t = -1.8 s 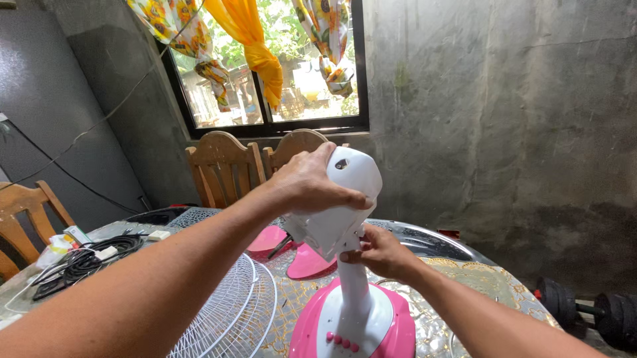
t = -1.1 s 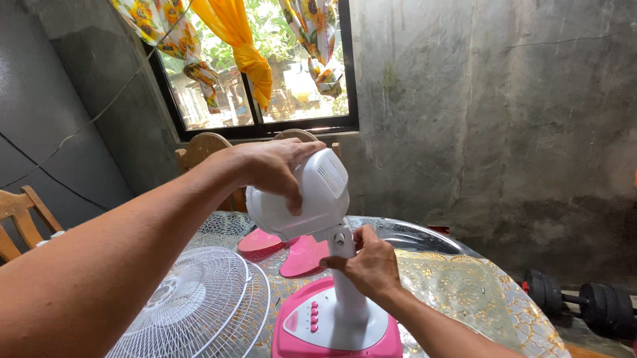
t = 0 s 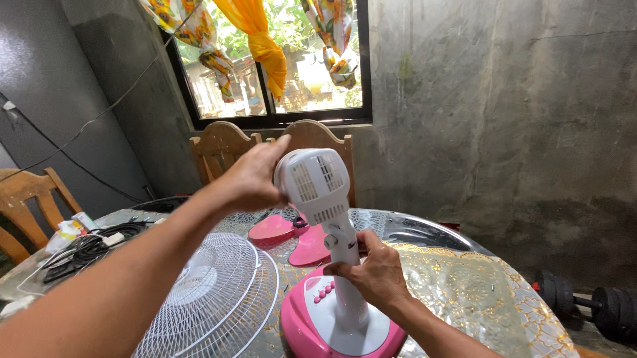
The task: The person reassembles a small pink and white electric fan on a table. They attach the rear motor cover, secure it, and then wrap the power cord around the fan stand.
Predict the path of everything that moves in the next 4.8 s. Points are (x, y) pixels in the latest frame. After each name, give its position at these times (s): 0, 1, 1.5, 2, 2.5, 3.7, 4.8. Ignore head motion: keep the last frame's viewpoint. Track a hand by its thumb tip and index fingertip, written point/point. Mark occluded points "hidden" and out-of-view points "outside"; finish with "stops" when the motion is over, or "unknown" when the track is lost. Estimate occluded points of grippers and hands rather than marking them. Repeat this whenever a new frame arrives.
left hand: (289, 205)/(287, 134) (344, 227)/(328, 210) (336, 234)/(337, 221) (346, 243)/(324, 210) (345, 242)/(321, 214) (361, 250)/(311, 202) (362, 249)/(331, 223)
right hand: (326, 271)/(348, 246) (340, 275)/(339, 254) (331, 281)/(341, 259) (374, 161)/(361, 184) (373, 154)/(353, 182) (326, 137)/(318, 156) (327, 138)/(313, 147)

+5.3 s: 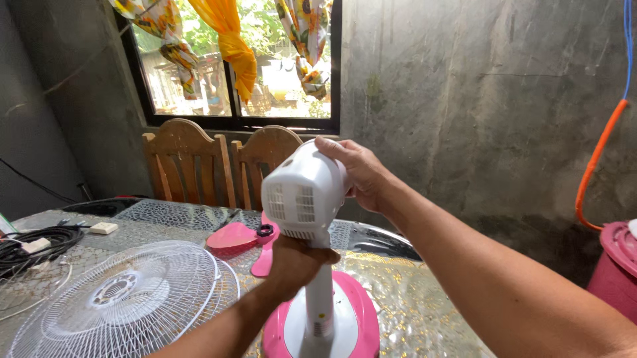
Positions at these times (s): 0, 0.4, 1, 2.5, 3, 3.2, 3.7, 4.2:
pink and white fan body: (318, 254) (310, 262) (308, 263) (306, 278) (308, 271) (307, 270) (303, 282) (311, 279)
left hand: (336, 259)/(326, 243) (315, 264)/(321, 232) (330, 245)/(299, 231) (320, 232)/(299, 229) (312, 237)/(312, 224) (306, 237)/(309, 223) (329, 249)/(303, 230) (329, 241)/(317, 229)
right hand: (322, 138)/(321, 151) (351, 145)/(338, 156) (350, 165)/(345, 168) (315, 265)/(305, 250) (304, 258)/(303, 246) (302, 260)/(307, 246) (310, 263)/(297, 255) (308, 269)/(306, 252)

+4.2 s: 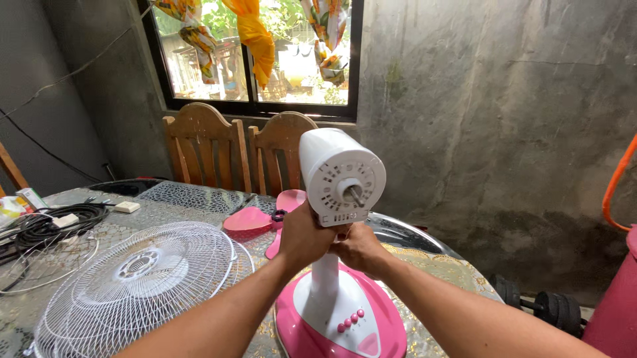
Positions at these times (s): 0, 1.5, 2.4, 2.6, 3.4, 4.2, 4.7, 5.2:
pink and white fan body: (325, 261) (326, 251) (327, 249) (326, 248) (318, 257) (308, 246) (303, 258) (309, 259)
left hand: (345, 224)/(334, 212) (339, 218)/(333, 215) (343, 214)/(329, 219) (341, 216)/(329, 220) (342, 218)/(329, 219) (327, 232)/(316, 227) (310, 301)/(306, 286) outside/(311, 352)
right hand: (322, 251)/(319, 235) (331, 225)/(325, 221) (339, 222)/(328, 219) (339, 223)/(328, 219) (331, 245)/(326, 226) (330, 244)/(333, 218) (313, 282)/(335, 252) (311, 354)/(325, 318)

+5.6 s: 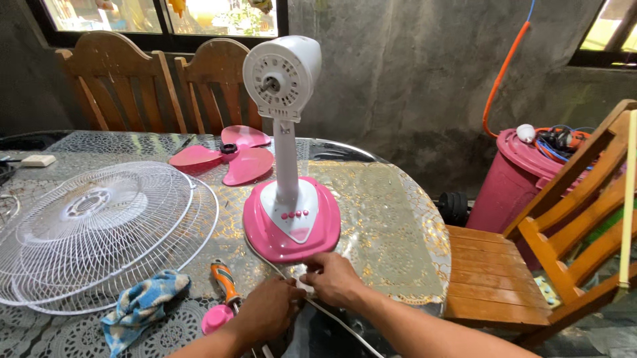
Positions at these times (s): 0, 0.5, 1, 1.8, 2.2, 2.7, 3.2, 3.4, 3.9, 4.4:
white power cord: (314, 303) (308, 316) (337, 304) (309, 232) (332, 224) (339, 240) (321, 206) (319, 195) (340, 158) (302, 143)
left hand: (295, 308)/(305, 298) (294, 304)/(297, 293) (292, 241)/(299, 242) (242, 169)/(244, 168) (269, 168)/(286, 181) (327, 187)/(344, 209) (320, 170)/(326, 182) (317, 168)/(321, 176) (319, 207)/(321, 213) (251, 163)/(252, 170)
right hand: (301, 278)/(306, 266) (322, 310)/(324, 310) (298, 263)/(299, 269) (330, 286)/(331, 266) (331, 249)/(338, 251) (323, 180)/(325, 188) (317, 151)/(315, 162) (321, 149)/(320, 148) (350, 101)/(353, 110) (357, 131)/(356, 133)

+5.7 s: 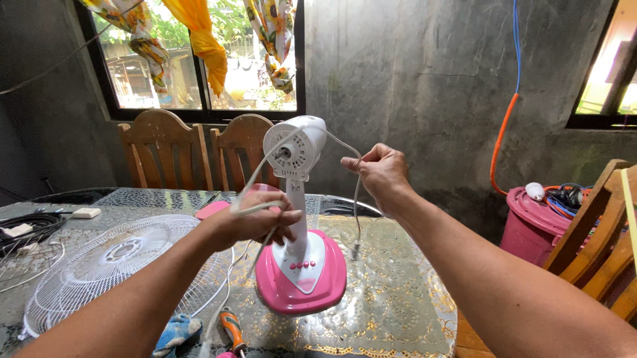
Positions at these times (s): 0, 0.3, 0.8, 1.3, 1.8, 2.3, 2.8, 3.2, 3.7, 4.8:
white power cord: (254, 184) (246, 173) (241, 202) (266, 152) (270, 189) (268, 160) (271, 224) (267, 222) (275, 214) (286, 206)
left hand: (300, 211)/(289, 224) (265, 182)/(271, 189) (234, 166)/(242, 157) (211, 145)/(233, 165) (261, 169)/(263, 153) (259, 149)/(258, 166) (289, 167)/(300, 169) (287, 157)/(290, 195) (284, 169)/(296, 189) (293, 165)/(300, 180)
right hand: (344, 160)/(362, 168) (362, 148)/(365, 157) (342, 194)/(340, 207) (348, 200)/(349, 198) (329, 193)/(331, 192) (339, 201)/(340, 203) (302, 246)/(295, 241) (288, 199)/(299, 179) (315, 178)/(317, 178) (314, 212)/(320, 201)

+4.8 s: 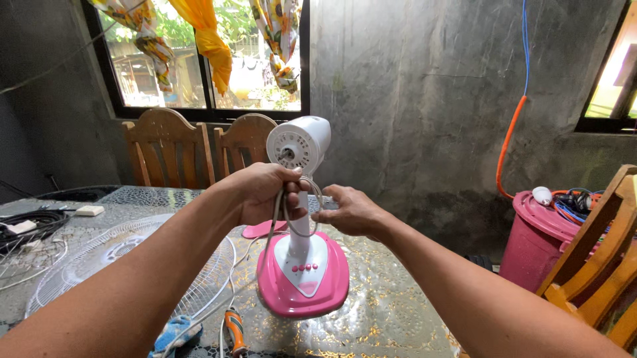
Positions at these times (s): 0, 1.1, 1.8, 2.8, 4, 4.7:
white power cord: (289, 209) (331, 197) (322, 223) (339, 191) (306, 235) (302, 261)
left hand: (296, 167)/(303, 183) (245, 213)/(261, 227) (318, 212)/(319, 184) (284, 230)/(284, 240) (272, 248)/(281, 260) (275, 239)/(277, 239)
right hand: (316, 215)/(323, 204) (338, 155)/(338, 174) (314, 181)/(306, 197) (339, 157)/(335, 175) (295, 204)/(287, 217) (300, 235)/(295, 244)

